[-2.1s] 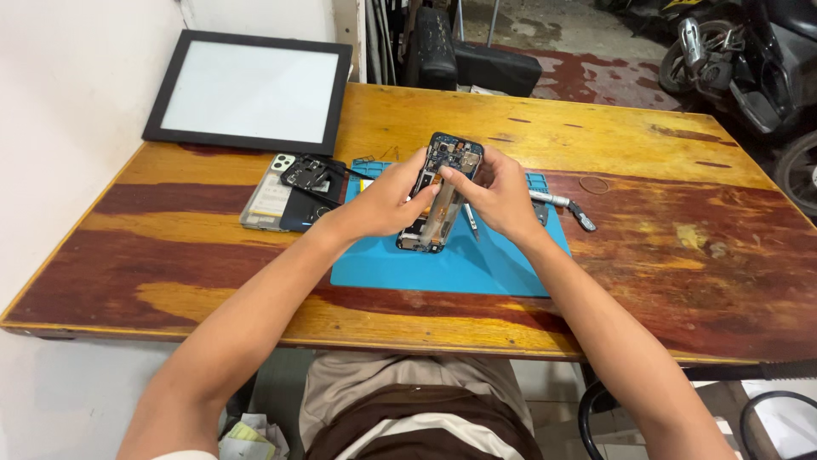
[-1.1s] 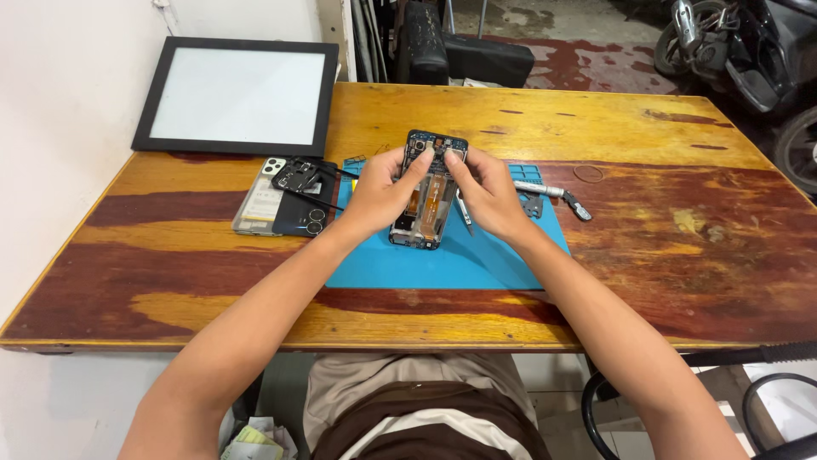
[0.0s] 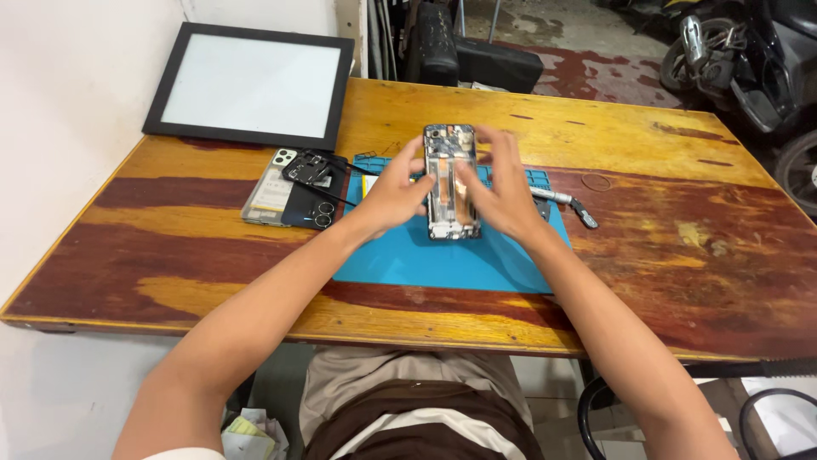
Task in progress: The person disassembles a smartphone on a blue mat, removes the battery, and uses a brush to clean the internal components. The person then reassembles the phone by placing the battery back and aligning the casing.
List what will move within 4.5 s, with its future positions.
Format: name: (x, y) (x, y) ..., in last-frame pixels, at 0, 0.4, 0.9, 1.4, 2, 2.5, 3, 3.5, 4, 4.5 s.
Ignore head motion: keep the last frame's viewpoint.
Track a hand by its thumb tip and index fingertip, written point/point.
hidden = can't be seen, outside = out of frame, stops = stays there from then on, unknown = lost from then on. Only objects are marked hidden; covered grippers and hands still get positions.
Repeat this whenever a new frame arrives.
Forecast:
opened smartphone body: (452, 181) (437, 167) (430, 169) (414, 169) (422, 251) stops
white battery with yellow edges: (370, 187) (370, 187) (370, 187) (370, 187) (370, 187) (370, 187) (402, 192) (394, 174) (386, 249) (399, 239)
left hand: (434, 176)/(431, 135) (416, 148)/(417, 131) (407, 146)/(411, 132) (406, 157)/(395, 127) (433, 244)/(452, 227) (438, 249)/(453, 232) (410, 221)/(407, 172) (407, 193)/(409, 163) (405, 270)/(401, 246) (417, 254)/(418, 227)
right hand: (456, 163)/(471, 128) (442, 226)/(417, 175) (444, 207)/(423, 198) (421, 227)/(420, 179) (473, 169)/(479, 168) (478, 174)/(490, 193) (474, 177)/(487, 196) (444, 247)/(443, 248) (442, 241)/(425, 231) (441, 237)/(429, 233)

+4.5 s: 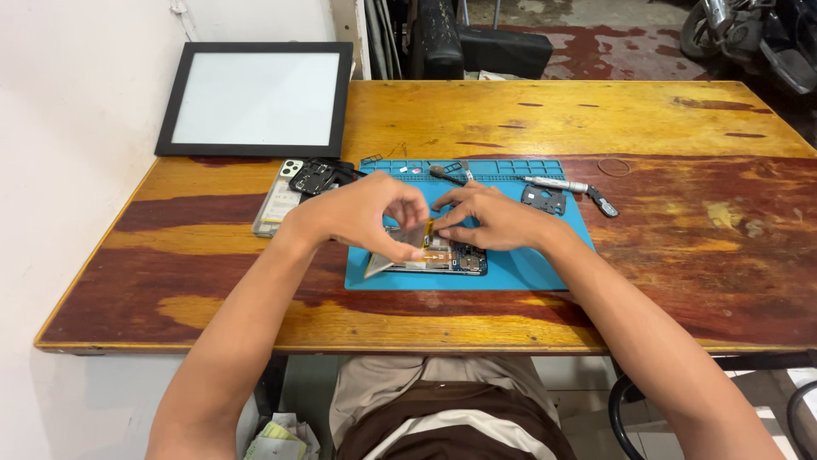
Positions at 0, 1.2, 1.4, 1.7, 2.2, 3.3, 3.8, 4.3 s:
white battery with yellow edges: (397, 249) (416, 242) (416, 242) (415, 247) stops
left hand: (417, 262)/(419, 233) (444, 229)/(444, 224) (445, 221)/(445, 224) (446, 225)/(438, 220) (432, 240)/(417, 227) (436, 244)/(414, 226) (437, 244)/(420, 223) (434, 247)/(421, 231)
right hand: (446, 239)/(434, 236) (455, 234)/(453, 235) (454, 234)/(449, 235) (453, 235)/(438, 230) (454, 239)/(432, 227) (440, 244)/(441, 234) (449, 235)/(431, 219) (448, 234)/(435, 226)

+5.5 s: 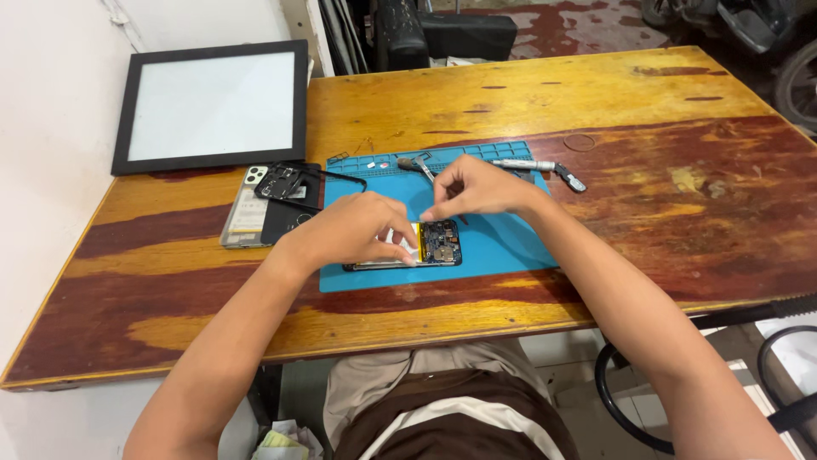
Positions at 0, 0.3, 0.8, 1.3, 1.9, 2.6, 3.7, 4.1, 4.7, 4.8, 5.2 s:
white battery with yellow edges: (391, 245) (402, 251) (406, 247) (410, 246) hidden hidden (408, 246) (407, 247) hidden hidden hidden
left hand: (411, 266)/(411, 251) (418, 287)/(429, 259) (420, 287)/(421, 257) (423, 289)/(418, 258) (427, 288)/(420, 261) (438, 289)/(408, 264) (429, 285)/(424, 260) (426, 283)/(419, 260) (433, 283)/(412, 262) (433, 282)/(412, 261) (430, 270)/(412, 264)
right hand: (430, 220)/(449, 219) (441, 188)/(469, 189) (436, 196)/(466, 198) (434, 199)/(464, 201) (434, 200)/(464, 204) (432, 202)/(460, 205) stops

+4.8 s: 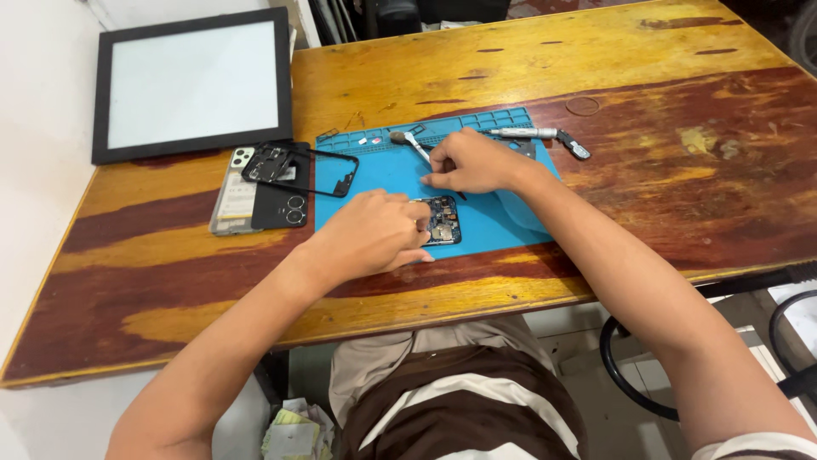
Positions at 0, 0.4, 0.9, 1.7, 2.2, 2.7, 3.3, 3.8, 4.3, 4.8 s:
left hand: (429, 267)/(407, 246) (426, 255)/(407, 249) (419, 242)/(426, 233) (424, 255)/(419, 239) (428, 258)/(424, 240) (416, 265)/(417, 237) (429, 261)/(420, 231) (427, 249)/(413, 222) (428, 248)/(415, 219) (427, 246)/(417, 212)
right hand: (426, 184)/(450, 185) (427, 187)/(450, 187) (425, 189)/(446, 188) (426, 193)/(446, 190) (428, 193)/(447, 188) (426, 194)/(448, 192) (426, 195)/(449, 191) (422, 198)/(448, 192) (424, 206)/(447, 194) (431, 199)/(438, 196)

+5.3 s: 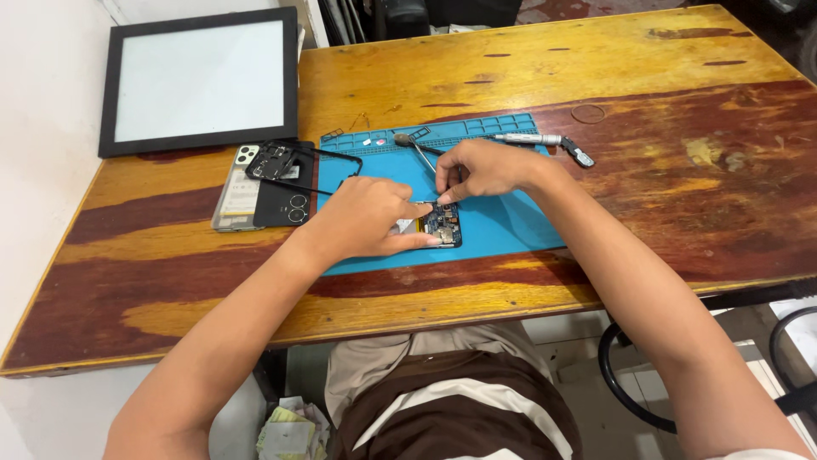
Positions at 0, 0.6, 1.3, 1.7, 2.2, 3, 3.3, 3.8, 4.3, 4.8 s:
white battery with yellow edges: (400, 227) (384, 234) stops
black phone midframe: (303, 169) (303, 169) (303, 169) (303, 169) (297, 182) (301, 169) (297, 154) (294, 150) (320, 144) (323, 145)
metal pry tool: (431, 166) (431, 166) (431, 166) (431, 166) (431, 166) (431, 166) (441, 175) (472, 171) (475, 162) (481, 164)
left hand: (434, 248)/(426, 211) (374, 175)/(369, 167) (338, 189)/(319, 138) (366, 235)/(332, 155) (336, 178)/(297, 120) (262, 155)/(257, 148) (251, 117)/(249, 104) (289, 106)/(282, 84) (322, 108)/(311, 68) (289, 101)/(306, 76)
right hand: (443, 207)/(446, 197) (439, 203)/(448, 197) (447, 195)/(444, 183) (448, 196)/(445, 183) (451, 198)/(445, 185) (448, 201)/(449, 191) (448, 197)/(447, 189) (466, 187)/(472, 181) (476, 166)/(480, 154) (478, 151)/(474, 144)

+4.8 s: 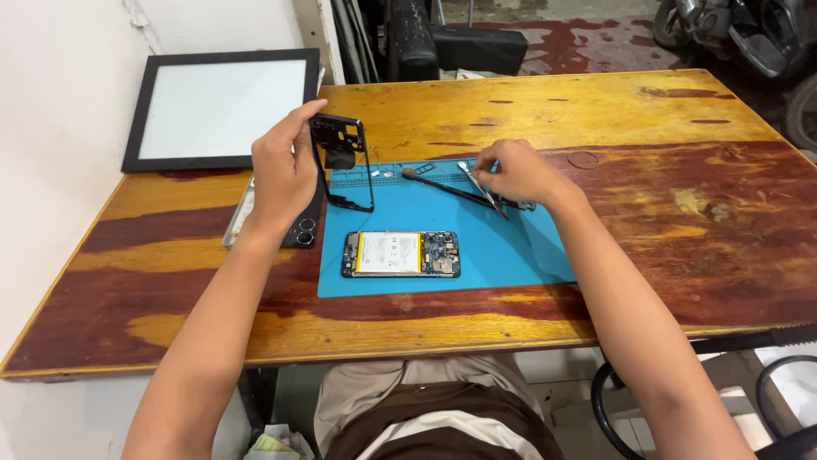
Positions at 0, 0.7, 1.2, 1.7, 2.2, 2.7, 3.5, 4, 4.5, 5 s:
black phone midframe: (342, 162) (338, 160) (347, 185) (360, 194) (362, 209) (362, 222) (364, 220) (371, 211) stops
metal pry tool: (483, 189) (476, 184) (442, 155) (422, 153) (413, 167) (405, 184) (405, 181) (401, 167) (399, 162) (425, 150)
left hand: (307, 121)/(325, 99) (371, 158)/(308, 83) (326, 144)/(362, 112) (334, 132)/(380, 126) (363, 148)/(393, 154) (379, 189)/(392, 188) (380, 184)/(395, 182) (382, 176)/(395, 147) (381, 171)/(396, 142) (379, 173)/(393, 153)
right hand: (480, 177)/(476, 170) (484, 191)/(484, 184) (450, 158)/(451, 154) (430, 166)/(415, 140) (432, 183)/(404, 159) (428, 206)/(400, 173) (424, 197)/(399, 169) (432, 196)/(391, 153) (424, 192)/(391, 146) (424, 161)/(433, 167)

